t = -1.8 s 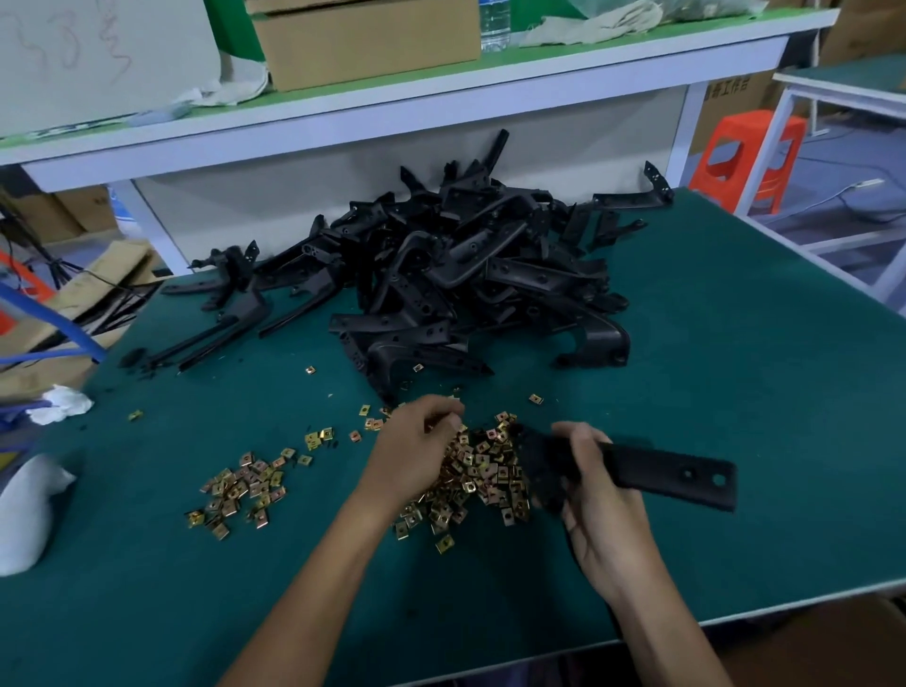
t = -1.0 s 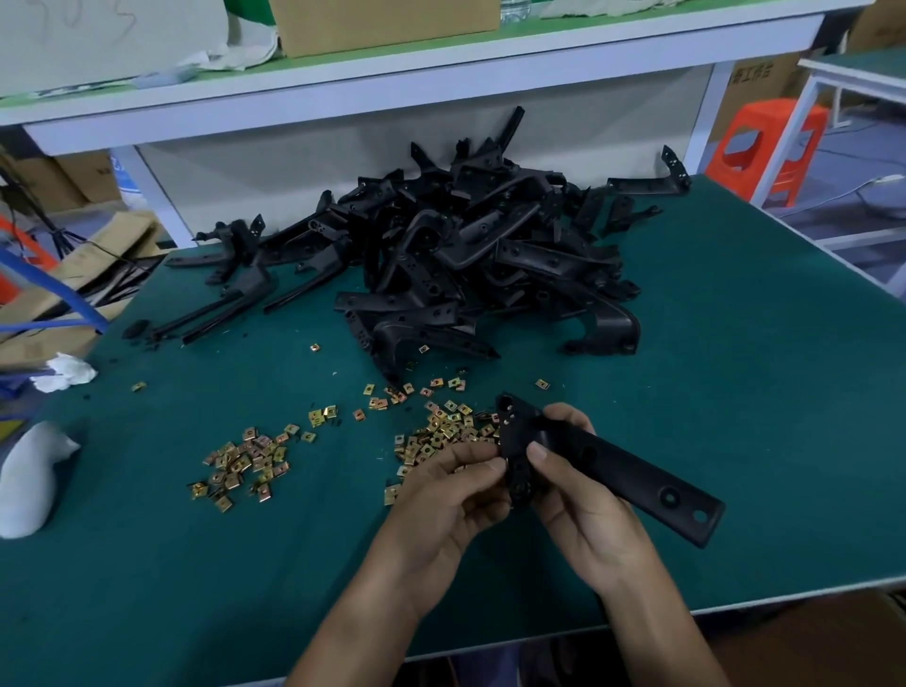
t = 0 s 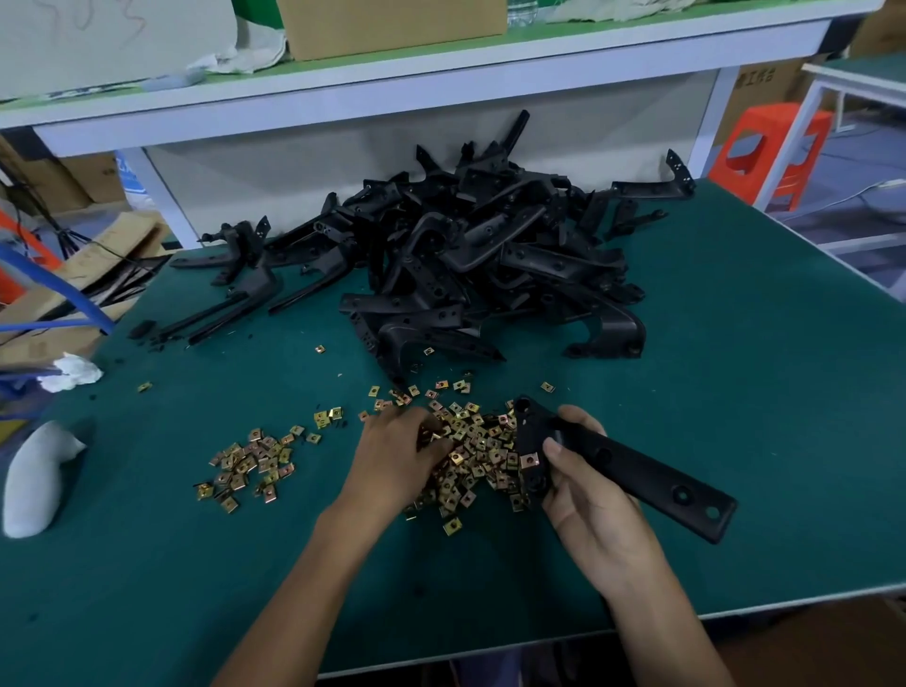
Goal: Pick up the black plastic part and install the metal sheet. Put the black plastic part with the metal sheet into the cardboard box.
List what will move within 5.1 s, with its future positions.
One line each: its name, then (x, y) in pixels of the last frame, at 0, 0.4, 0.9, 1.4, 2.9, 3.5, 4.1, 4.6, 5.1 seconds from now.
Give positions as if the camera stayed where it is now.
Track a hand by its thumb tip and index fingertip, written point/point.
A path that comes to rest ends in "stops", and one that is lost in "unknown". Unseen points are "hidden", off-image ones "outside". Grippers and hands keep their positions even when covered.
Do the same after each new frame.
black plastic bracket: (617, 462) (613, 461) (601, 465) (586, 472) hidden hidden hidden hidden hidden
black plastic bracket: (423, 340) (423, 340) (423, 340) (423, 340) (423, 340) (446, 332) (603, 478) (616, 444) (646, 453)
small brass metal clip: (529, 460) (526, 463) (510, 480) (497, 485) hidden hidden hidden hidden hidden
left hand: (450, 435)/(438, 429) (464, 422)/(467, 415) (492, 429)/(502, 433) (486, 424)/(517, 436) (444, 378)/(436, 361) (463, 321)/(460, 306) (542, 475)/(510, 449) (578, 511)/(600, 565) (486, 447)/(485, 429)
right hand: (542, 448)/(553, 411) (537, 446)/(548, 409) (529, 460)/(537, 417) (513, 468)/(527, 426) outside/(892, 533) (586, 451)/(584, 441) (585, 449)/(685, 392) (574, 464)/(609, 406) (621, 434)/(592, 441)

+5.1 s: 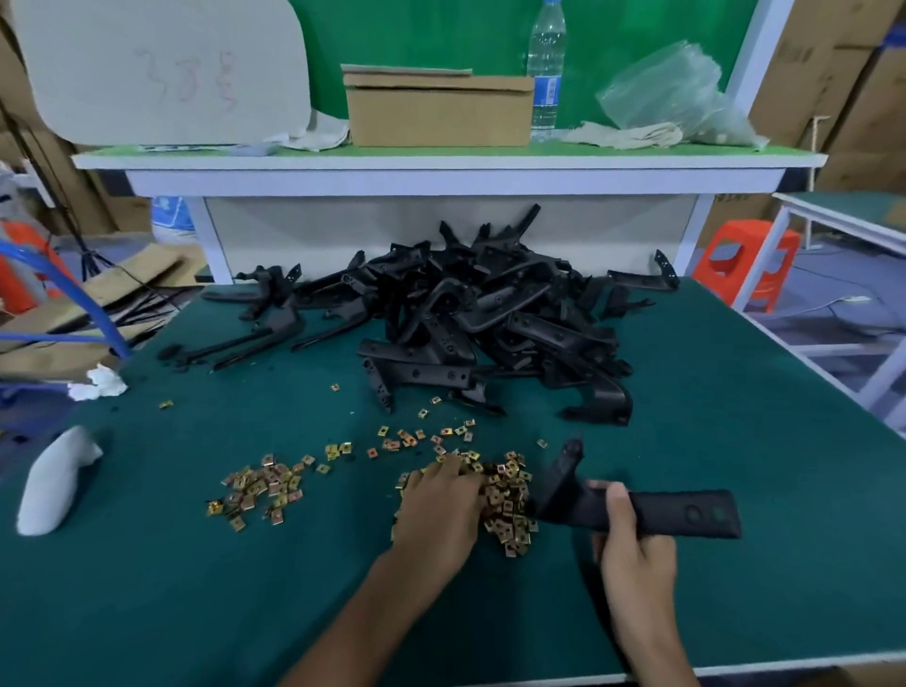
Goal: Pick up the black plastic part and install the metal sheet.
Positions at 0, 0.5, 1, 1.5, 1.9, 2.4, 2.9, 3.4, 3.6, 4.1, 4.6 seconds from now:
black plastic bracket: (630, 510) (572, 489) (574, 489) (568, 491) (567, 486) (564, 483) (566, 493) (576, 489) stops
small brass metal clip: hidden hidden hidden hidden (496, 498) (496, 506) hidden hidden hidden (513, 508) (512, 514)
small brass metal clip: hidden hidden hidden hidden hidden hidden hidden hidden hidden (464, 453) (506, 472)
left hand: (485, 490)/(485, 475) (472, 460)/(481, 458) (487, 488)/(491, 480) (499, 499)/(506, 494) (504, 516)/(502, 493) (509, 517)/(515, 490) (518, 498)/(494, 457) (422, 453)/(417, 448) (424, 455)/(419, 458) (456, 451)/(474, 447) (496, 468)/(503, 462)
right hand: (608, 486)/(583, 492) (556, 455)/(523, 475) (529, 480)/(531, 487) (533, 482)/(523, 487) (529, 486)/(526, 496) (525, 486)/(527, 497) (525, 482)/(534, 486) (528, 480)/(534, 489) (526, 477)/(534, 489) (541, 476)/(539, 490) (536, 478)/(533, 491)

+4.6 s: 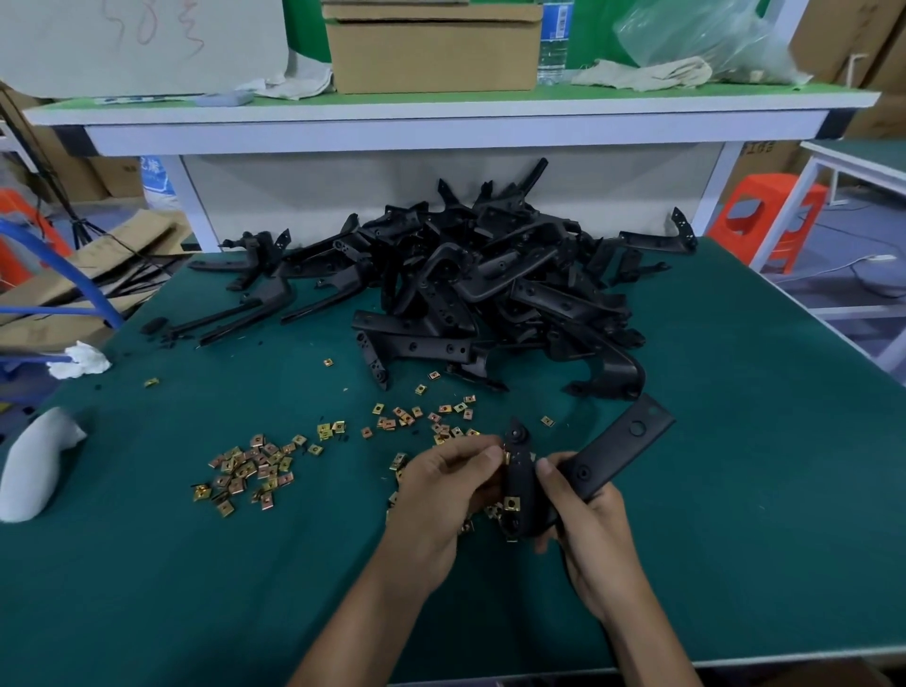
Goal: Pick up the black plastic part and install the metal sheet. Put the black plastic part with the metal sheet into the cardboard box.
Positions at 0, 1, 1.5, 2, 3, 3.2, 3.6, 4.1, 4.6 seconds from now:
black plastic bracket: (616, 371) (616, 371) (616, 371) (616, 371) (684, 425) (693, 445) (651, 485) (626, 499) (622, 499)
small brass metal clip: hidden hidden hidden hidden hidden hidden hidden (520, 480) (542, 496)

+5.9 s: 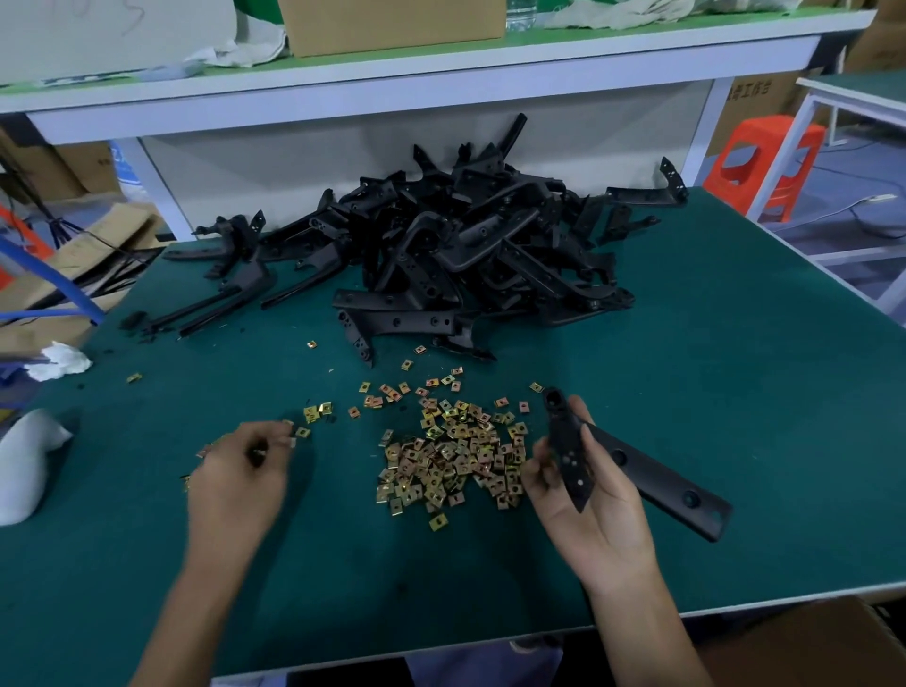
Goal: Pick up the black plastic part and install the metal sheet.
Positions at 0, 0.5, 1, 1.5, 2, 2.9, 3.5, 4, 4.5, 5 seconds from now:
black plastic bracket: (626, 463) (640, 467) (636, 465) (623, 464) (620, 464) (618, 461) (625, 469) (647, 468) (634, 466) (627, 464)
small brass metal clip: hidden hidden hidden (504, 450) (533, 455) (537, 462) (539, 467) (577, 451) (565, 466) (553, 472)
left hand: (285, 441)/(296, 432) (487, 402)/(491, 403) (526, 390)/(529, 394) (491, 444)/(505, 460) (530, 467)/(535, 461) (527, 461)/(538, 460) (558, 470)/(551, 476) (528, 422)/(523, 412) (533, 426)/(541, 414) (528, 431)/(535, 425)
right hand: (574, 437)/(562, 398) (595, 432)/(579, 395) (590, 430)/(582, 395) (571, 431)/(568, 398) (565, 432)/(561, 396) (557, 430)/(557, 397) (565, 435)/(571, 402) (592, 424)/(602, 396) (575, 428)/(578, 398) (563, 431)/(564, 402)

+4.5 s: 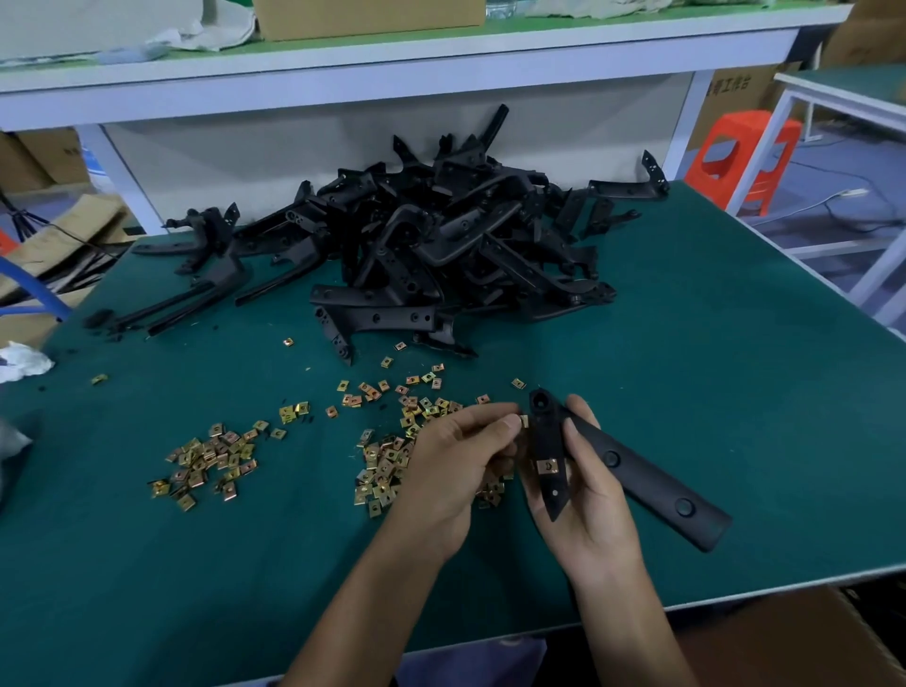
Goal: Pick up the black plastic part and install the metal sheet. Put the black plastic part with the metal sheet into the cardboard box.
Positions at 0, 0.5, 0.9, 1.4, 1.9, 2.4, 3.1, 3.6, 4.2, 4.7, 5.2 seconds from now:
black plastic bracket: (616, 462) (608, 461) (596, 466) (563, 464) (552, 471) outside hidden hidden hidden hidden hidden
black plastic bracket: (518, 266) (518, 266) (518, 266) (518, 266) (518, 266) (518, 266) (518, 266) (517, 265) (509, 367) (660, 446) (589, 446)
small brass metal clip: (546, 465) (535, 471) (525, 485) (480, 488) (711, 570) outside hidden hidden hidden hidden hidden
small brass metal clip: (524, 421) (514, 423) (499, 440) (650, 493) (825, 553) outside hidden hidden hidden hidden hidden
left hand: (514, 424)/(522, 412) (509, 430)/(516, 423) (495, 447)/(500, 443) (486, 446)/(455, 405) (474, 452)/(440, 429) (544, 473)/(520, 448) (436, 479)/(446, 470) (392, 469)/(402, 462) (451, 401)/(471, 425) (521, 467)/(516, 452) (480, 452)/(492, 436)
right hand: (556, 425)/(559, 395) (544, 428)/(545, 400) (531, 440)/(528, 414) (500, 435)/(503, 414) (491, 462)/(503, 409) outside (506, 355)/(500, 345) (489, 282)/(493, 282) (579, 438)/(583, 415) (616, 440)/(619, 430) (544, 445)/(538, 427)

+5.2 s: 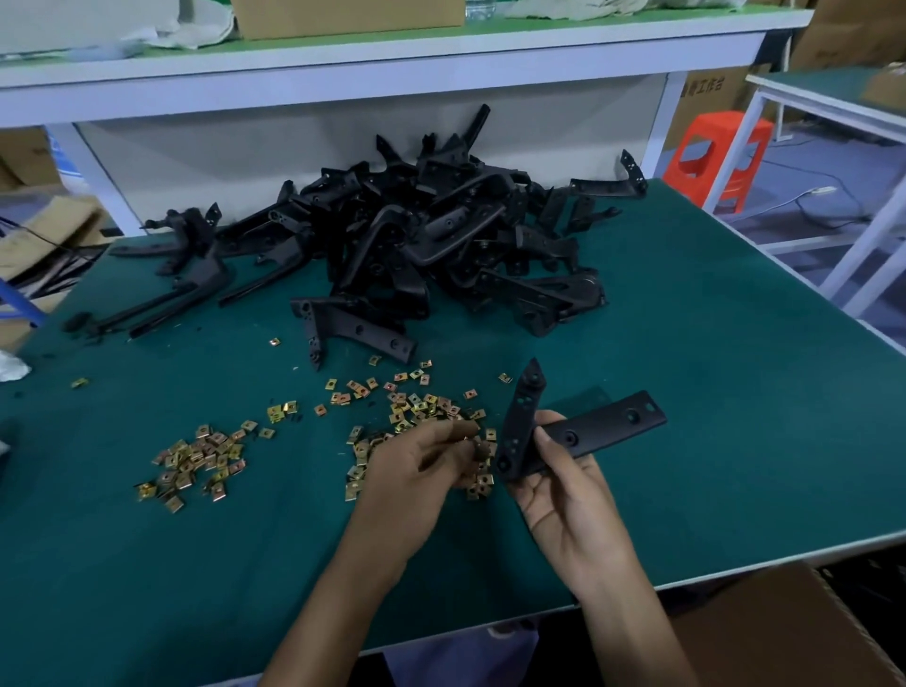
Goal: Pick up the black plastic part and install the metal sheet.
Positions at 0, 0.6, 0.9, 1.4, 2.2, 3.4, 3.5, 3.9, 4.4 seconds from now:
black plastic bracket: (573, 436) (563, 443) (563, 443) (561, 451) (561, 453) (568, 451) (563, 451) stops
left hand: (468, 444)/(479, 428) (467, 457)/(480, 444) (467, 461)/(478, 448) (482, 473)/(474, 430) (479, 458)/(461, 456) (437, 411)/(434, 412) (430, 407)/(435, 404) (408, 413)/(420, 406) (395, 422)/(400, 398)
right hand: (530, 435)/(524, 419) (511, 451)/(513, 426) (512, 452)/(515, 431) (503, 454)/(514, 441) (507, 450)/(516, 440) (516, 448)/(524, 444) (514, 450)/(520, 445) (508, 451)/(514, 447) (509, 450)/(513, 446)

